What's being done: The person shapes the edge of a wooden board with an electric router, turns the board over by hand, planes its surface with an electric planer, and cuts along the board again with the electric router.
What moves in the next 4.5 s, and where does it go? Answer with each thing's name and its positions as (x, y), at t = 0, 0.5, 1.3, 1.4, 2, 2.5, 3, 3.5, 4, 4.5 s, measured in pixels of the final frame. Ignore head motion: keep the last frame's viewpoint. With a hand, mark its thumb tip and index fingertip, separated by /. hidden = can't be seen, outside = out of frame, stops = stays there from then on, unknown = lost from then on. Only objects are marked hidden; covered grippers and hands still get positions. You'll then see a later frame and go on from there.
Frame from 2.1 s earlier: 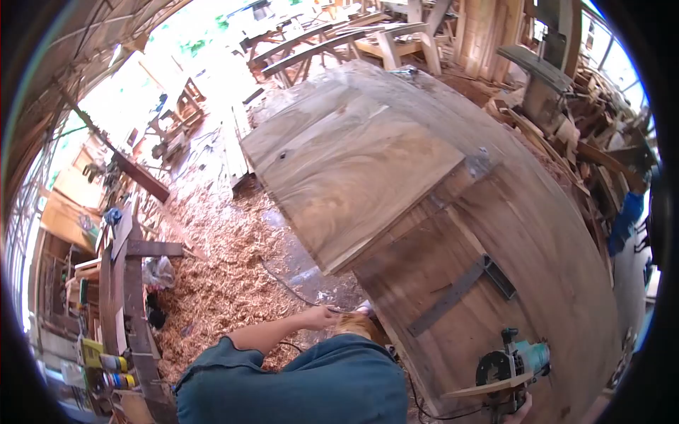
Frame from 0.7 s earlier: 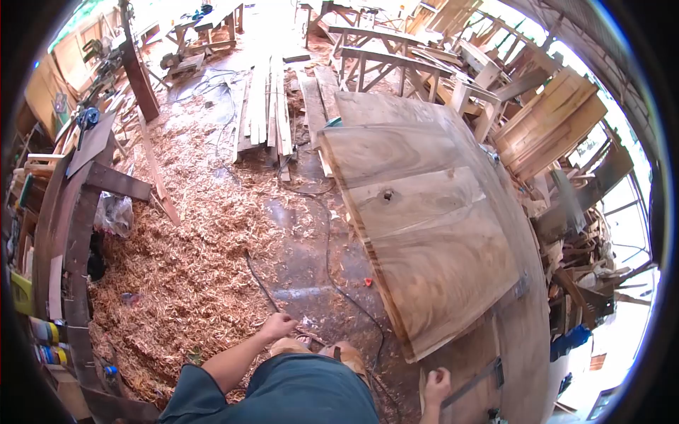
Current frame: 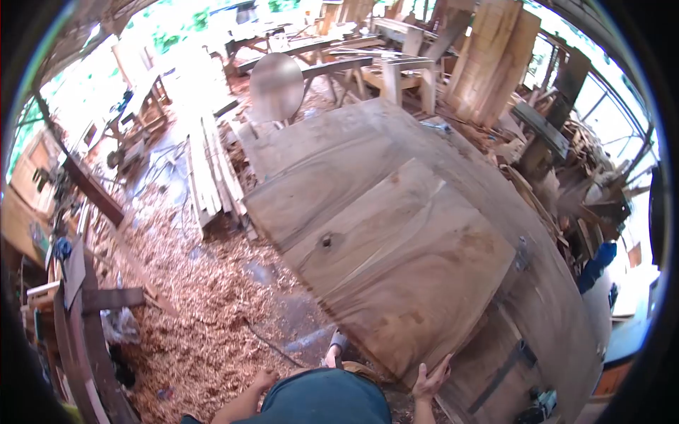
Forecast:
wide wooden board with knot hole: (382, 244) (385, 241) (353, 235) (347, 233) (339, 222) (342, 228) (327, 221) (306, 170) (284, 145) (244, 131)
left hand: (278, 372)/(276, 374) (342, 333)/(345, 327) (270, 270)/(269, 281) (261, 270)/(263, 280) (287, 345)/(295, 350) (284, 334)/(289, 335) (235, 311)/(241, 314) (84, 206)/(146, 128) (134, 82)/(136, 73) (123, 91)/(118, 87)
right hand: (421, 367)/(451, 356) (421, 367)/(451, 356) (314, 365)/(346, 364) (302, 368)/(331, 364) (341, 364)/(360, 357) (345, 371)/(354, 348) (327, 345)/(322, 318) (247, 272)/(279, 221) (170, 194)/(204, 154) (198, 139)/(229, 109)

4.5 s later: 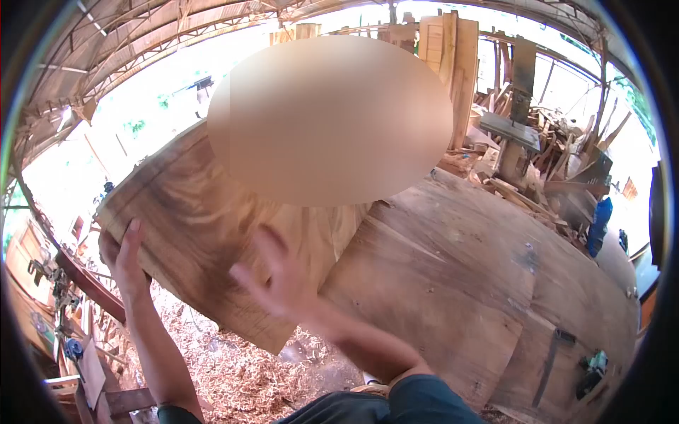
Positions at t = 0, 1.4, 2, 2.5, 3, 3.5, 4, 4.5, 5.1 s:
wide wooden board with knot hole: (249, 228) (302, 155) (263, 233) (327, 187) (356, 152) (361, 162) (328, 197) (309, 342) (339, 336)
left hand: (130, 219)/(120, 210) (110, 267)/(105, 266) (139, 297)/(114, 301) (291, 172)/(257, 133) (255, 120)/(240, 98) (238, 118)/(226, 95) (124, 239)/(127, 226) (191, 407)/(201, 393) (226, 393)/(239, 392)
right hand: (238, 269)/(260, 230) (376, 62)/(381, 67) (463, 147)/(462, 134) (406, 95)/(418, 84) (420, 226)/(417, 215) (457, 237)/(458, 236) (493, 200)/(478, 187) (482, 363)/(480, 356) (423, 390)/(417, 395)

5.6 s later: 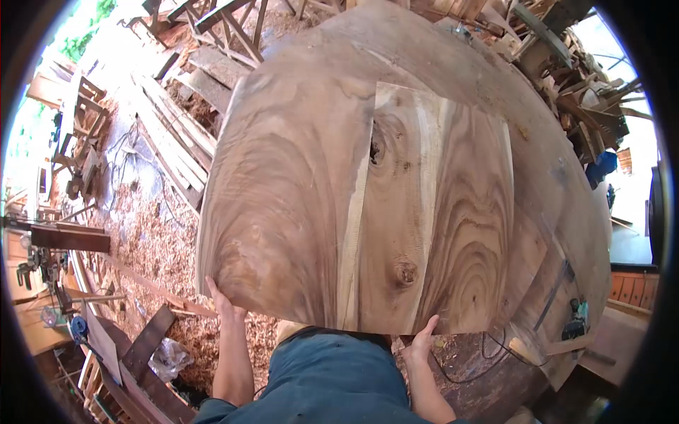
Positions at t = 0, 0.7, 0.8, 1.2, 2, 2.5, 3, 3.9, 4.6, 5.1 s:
wide wooden board with knot hole: (355, 196) (382, 144) (383, 145) (384, 150) (399, 137) (401, 125) (400, 128) (387, 148) (389, 141) (391, 143)
left hand: (206, 277)/(225, 267) (323, 161)/(302, 138) (361, 206)/(344, 174) (351, 194)/(338, 163) (339, 204)/(340, 201) (266, 151)/(276, 157) (245, 134)/(251, 141) (337, 196)/(337, 201) (356, 281)/(353, 279) (327, 268)/(319, 269)
right hand: (438, 317)/(425, 316) (406, 251)/(408, 254) (404, 250)/(425, 229) (420, 252)/(432, 223) (422, 250)/(435, 224) (421, 250)/(436, 225) (419, 250)/(434, 223) (442, 248)/(458, 223) (475, 250)/(490, 237) (426, 187)/(444, 165)

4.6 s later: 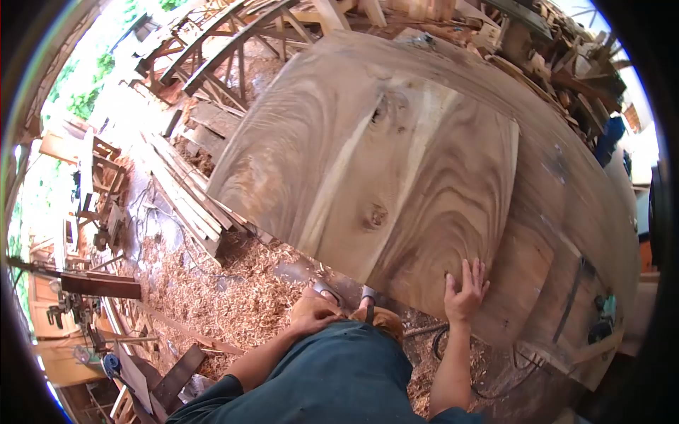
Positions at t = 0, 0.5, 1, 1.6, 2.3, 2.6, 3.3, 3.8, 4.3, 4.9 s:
teal electric planer with blue knob: (252, 154) (252, 154) (252, 154) (252, 154) (258, 152) (258, 176) (250, 261) (338, 347) (400, 394) (466, 322)
left hand: (336, 318)/(335, 316) (295, 310)/(296, 310) (260, 262)/(267, 269) (230, 186)/(231, 191) (257, 155)/(257, 155) (250, 183)/(253, 178) (239, 278)/(247, 268) (317, 372)/(337, 362) (317, 283)/(328, 271) (352, 297)/(350, 289)
right hand: (451, 278)/(467, 262) (367, 229)/(386, 202) (218, 145)/(223, 129) (210, 133)/(221, 127) (208, 129)/(221, 125) (206, 130)/(220, 127) (254, 286)/(256, 290) (348, 361)/(357, 361) (390, 412)/(408, 410) (476, 363)/(483, 350)

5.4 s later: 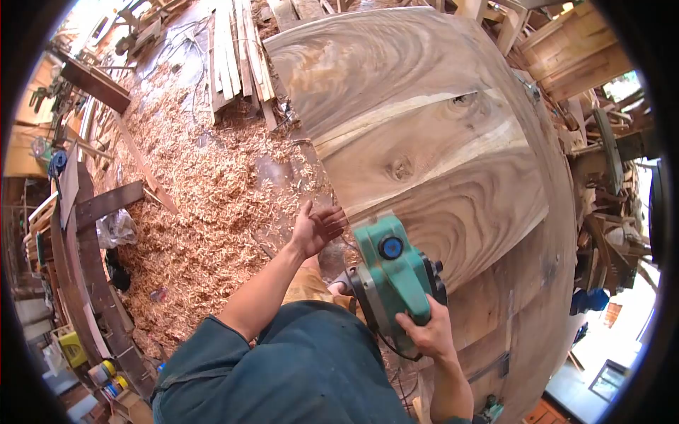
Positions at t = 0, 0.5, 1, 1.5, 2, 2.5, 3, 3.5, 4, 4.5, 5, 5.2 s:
teal electric planer with blue knob: (395, 278) (378, 222) (386, 271) (392, 288) (388, 213) (429, 319) (423, 198) (437, 311) (434, 211) (390, 276) (302, 120) (297, 106)
left hand: (311, 199)/(338, 209) (303, 202)/(335, 209) (297, 185)/(335, 191) (289, 184)/(328, 189) (305, 180)/(329, 184) (326, 174)/(319, 159) (327, 175)/(320, 161) (334, 178)/(320, 162) (333, 179)/(320, 164) (312, 229)/(320, 233) (303, 242)/(300, 243) (299, 230)/(296, 232)
right hand: (399, 316)/(406, 304) (386, 232)/(384, 238) (399, 303)/(401, 296) (413, 326)/(413, 319) (395, 207)/(392, 212) (431, 360)/(429, 352) (427, 192)/(421, 202) (438, 347)/(433, 341) (447, 198)/(438, 203) (414, 307)/(408, 305) (317, 103)/(320, 118) (313, 94)/(313, 109)

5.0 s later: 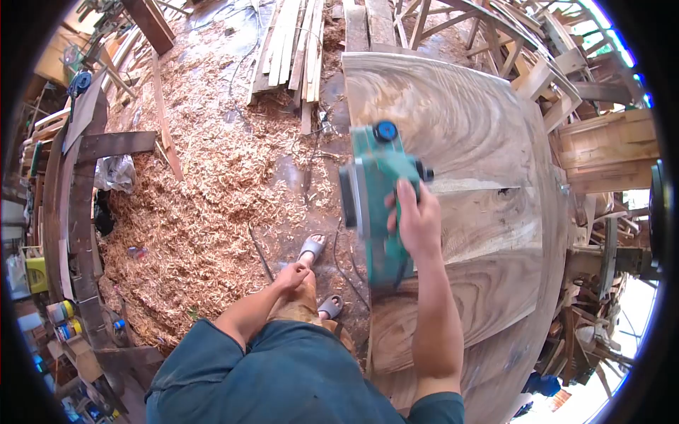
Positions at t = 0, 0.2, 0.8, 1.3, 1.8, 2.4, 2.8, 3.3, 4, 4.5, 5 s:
teal electric planer with blue knob: (384, 196) (384, 181) (370, 128) (383, 187) (376, 157) (379, 101) (413, 256) (413, 86) (429, 315) (469, 130) (442, 326)
left hand: (308, 270)/(304, 268) (310, 260)/(305, 259) (321, 251)/(320, 252) (317, 218)/(319, 220) (349, 245)/(355, 239) (319, 113)/(328, 117) (332, 101)/(349, 109) (333, 104)/(345, 109) (348, 92)/(352, 104) (353, 93)/(348, 96) (417, 133)/(405, 104)
right hand: (401, 179)/(394, 191) (400, 165)/(391, 178) (385, 118)/(381, 129) (401, 202)/(395, 209) (393, 169)/(386, 185) (389, 89)/(384, 104) (430, 305)/(418, 305) (424, 59)/(415, 73) (435, 358)/(422, 353) (482, 103)/(471, 116) (438, 361)/(434, 354)

